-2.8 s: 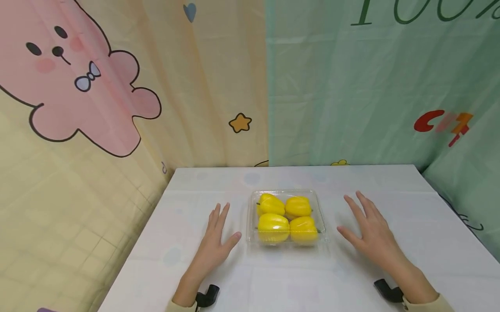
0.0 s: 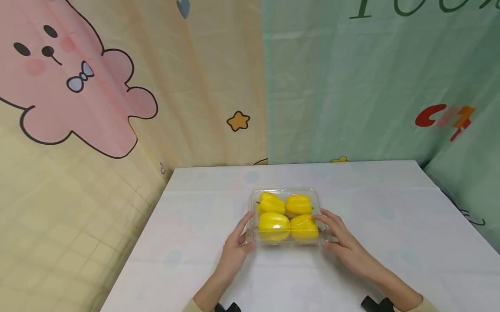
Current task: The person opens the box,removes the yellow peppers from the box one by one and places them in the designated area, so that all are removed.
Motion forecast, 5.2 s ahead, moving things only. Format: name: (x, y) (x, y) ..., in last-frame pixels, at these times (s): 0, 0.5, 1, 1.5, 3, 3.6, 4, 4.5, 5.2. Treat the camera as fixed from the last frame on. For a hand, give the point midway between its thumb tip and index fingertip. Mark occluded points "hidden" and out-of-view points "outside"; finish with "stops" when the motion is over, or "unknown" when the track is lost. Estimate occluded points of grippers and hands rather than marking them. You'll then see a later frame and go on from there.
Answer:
left hand: (252, 230) (252, 229) (252, 230) (250, 230) (247, 213) (246, 202) (245, 196) (244, 190) (245, 188)
right hand: (317, 231) (316, 232) (317, 233) (318, 236) (326, 210) (323, 200) (321, 192) (319, 184) (318, 182)

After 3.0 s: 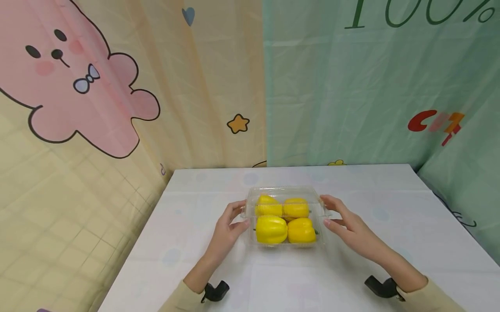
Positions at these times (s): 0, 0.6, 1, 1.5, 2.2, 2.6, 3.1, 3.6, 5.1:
clear plastic clamshell box: (284, 217) (284, 216) (284, 212) (283, 209) (281, 207) (282, 206) (283, 205) (283, 204) (283, 210)
left hand: (246, 212) (245, 201) (245, 196) (244, 189) (245, 188) (245, 189) (246, 190) (247, 192) (249, 198)
right hand: (322, 209) (319, 200) (318, 192) (315, 184) (315, 183) (313, 185) (311, 188) (309, 191) (307, 197)

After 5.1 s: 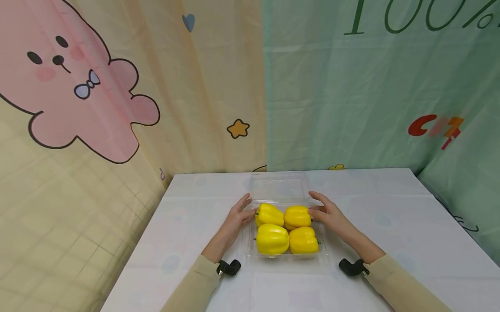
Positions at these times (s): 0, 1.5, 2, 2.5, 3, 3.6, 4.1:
right hand: (308, 202) (299, 209) (295, 215) (292, 214) stops

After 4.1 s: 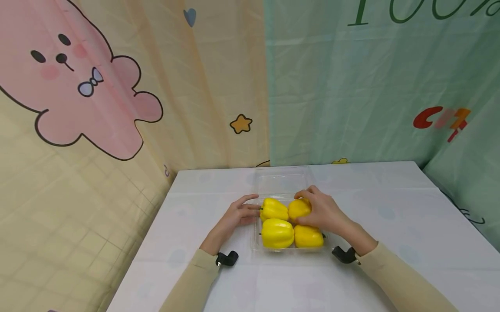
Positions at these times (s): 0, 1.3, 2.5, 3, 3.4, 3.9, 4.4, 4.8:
yellow bell pepper: (302, 211) (305, 202) (323, 201) (340, 201) (351, 202) (361, 207) stops
left hand: (255, 203) (256, 203) (252, 214) (252, 222) stops
right hand: (294, 211) (298, 203) (319, 201) (336, 200) (346, 202) (355, 207) (357, 209) (358, 210)

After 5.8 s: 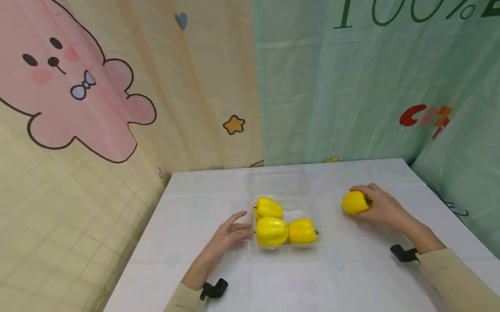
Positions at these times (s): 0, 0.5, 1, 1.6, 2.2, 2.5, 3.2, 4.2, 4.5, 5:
right hand: (353, 204) (354, 200) (352, 200) (352, 202) (355, 198) (357, 196) (363, 187) (349, 177) (340, 177) (326, 183)

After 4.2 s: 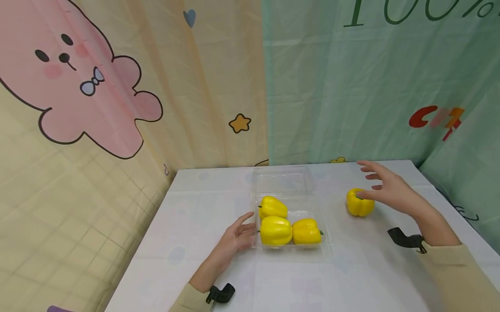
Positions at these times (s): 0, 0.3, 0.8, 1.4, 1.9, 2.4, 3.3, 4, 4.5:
right hand: (356, 178) (347, 178) (332, 184) (316, 198) (305, 212) (299, 224) (296, 234) (296, 232) (296, 229)

